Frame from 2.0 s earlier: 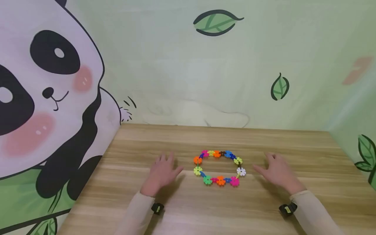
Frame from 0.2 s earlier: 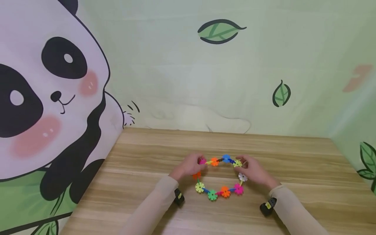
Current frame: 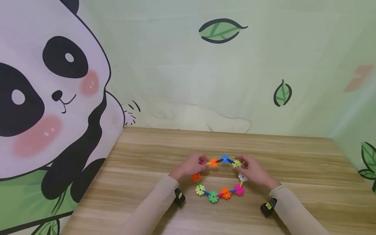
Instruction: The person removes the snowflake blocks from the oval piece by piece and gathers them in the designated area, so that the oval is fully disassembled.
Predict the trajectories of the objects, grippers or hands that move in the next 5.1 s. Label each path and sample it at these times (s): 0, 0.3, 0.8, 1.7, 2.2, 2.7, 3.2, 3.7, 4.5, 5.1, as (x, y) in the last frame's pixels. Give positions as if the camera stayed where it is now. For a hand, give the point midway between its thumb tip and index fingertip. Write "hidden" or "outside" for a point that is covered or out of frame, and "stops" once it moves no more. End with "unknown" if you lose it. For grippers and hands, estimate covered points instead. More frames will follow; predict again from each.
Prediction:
multicolored snowflake block chain: (200, 190) (199, 193) (202, 201) (204, 205) (205, 207) (206, 211) (212, 216) (212, 216) (213, 217) (215, 218)
dark blue snowflake block: (231, 161) (229, 162) (227, 164) (227, 165) (226, 165) (228, 165) (229, 166) (227, 166) (224, 164) (224, 165)
left hand: (206, 161) (211, 160) (215, 162) (217, 163) (216, 162) (212, 161) (211, 163) (216, 162) (221, 163) (220, 162)
right hand: (229, 160) (227, 161) (224, 161) (221, 163) (222, 162) (228, 163) (229, 165) (227, 165) stops

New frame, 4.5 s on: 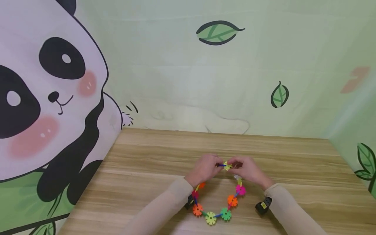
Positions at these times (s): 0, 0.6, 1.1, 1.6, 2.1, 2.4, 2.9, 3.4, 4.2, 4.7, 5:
multicolored snowflake block chain: (210, 218) (213, 219) (215, 218) (216, 217) (220, 216) (220, 216) stops
dark blue snowflake block: (222, 165) (221, 166) (220, 164) (200, 156) (177, 151) (171, 153) (164, 156) (159, 154) (154, 152) stops
left hand: (219, 164) (218, 163) (217, 162) (196, 156) (176, 149) (170, 149) (163, 150) (159, 150) (154, 148) (153, 147) (164, 144)
right hand: (223, 164) (224, 164) (226, 163) (228, 164) stops

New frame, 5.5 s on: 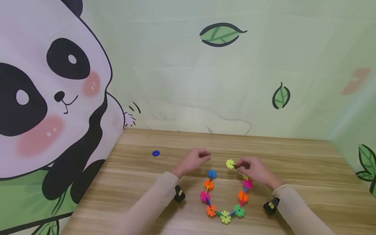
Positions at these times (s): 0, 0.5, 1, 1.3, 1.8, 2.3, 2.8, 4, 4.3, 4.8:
yellow-green snowflake block: (230, 164) (229, 164) (227, 164) (226, 164) (225, 164) (221, 161) (206, 154) (172, 150) (169, 151) (167, 150)
left hand: (207, 152) (223, 158) (223, 160) (222, 160) (221, 160) (217, 156) (204, 150) (171, 147) (168, 149) (166, 147)

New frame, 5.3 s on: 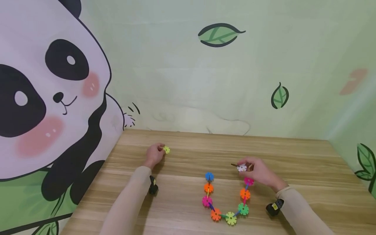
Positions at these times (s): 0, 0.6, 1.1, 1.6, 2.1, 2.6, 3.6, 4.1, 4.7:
multicolored snowflake block chain: (231, 218) (232, 218) (233, 218) (233, 219) (236, 219) (238, 217) (238, 214) (239, 214) (243, 215)
brown snowflake block: (234, 164) (233, 164) (232, 164) (228, 164) (224, 164) (222, 163) (220, 160) (210, 158) (191, 158)
white snowflake block: (242, 168) (240, 167) (239, 166) (234, 166) (230, 165) (228, 164) (226, 161) (230, 162) (233, 162)
left hand: (165, 146) (169, 146) (199, 156) (220, 163) (222, 163) (219, 162) (217, 158) (209, 156) (190, 154)
right hand: (232, 166) (232, 166) (231, 165) (228, 165) (225, 164) (225, 164) (223, 161) (227, 162) (230, 163)

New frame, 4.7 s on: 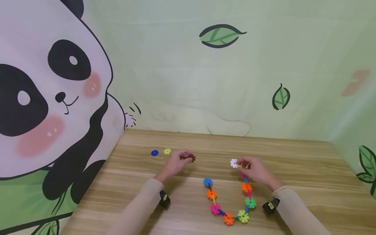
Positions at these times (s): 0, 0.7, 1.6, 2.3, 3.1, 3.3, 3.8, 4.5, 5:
brown snowflake block: (192, 158) (163, 160) (150, 162) stops
left hand: (190, 154) (164, 155) (152, 157) (150, 157) (154, 153) (167, 151) (208, 157) (224, 162) (224, 162)

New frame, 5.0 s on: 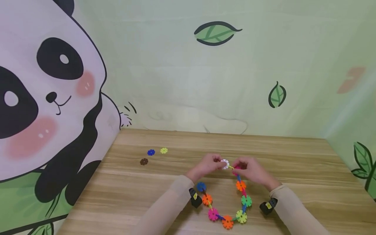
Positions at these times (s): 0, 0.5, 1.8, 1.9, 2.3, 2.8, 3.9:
white snowflake block: (225, 164) (223, 163) (201, 157) (197, 156) (182, 158) (165, 159) (157, 158)
left hand: (221, 161) (218, 160) (198, 154) (194, 154) (181, 153) (165, 154) (157, 153)
right hand: (226, 166) (226, 165) (228, 164) (228, 164) (230, 164) (231, 164) (234, 162)

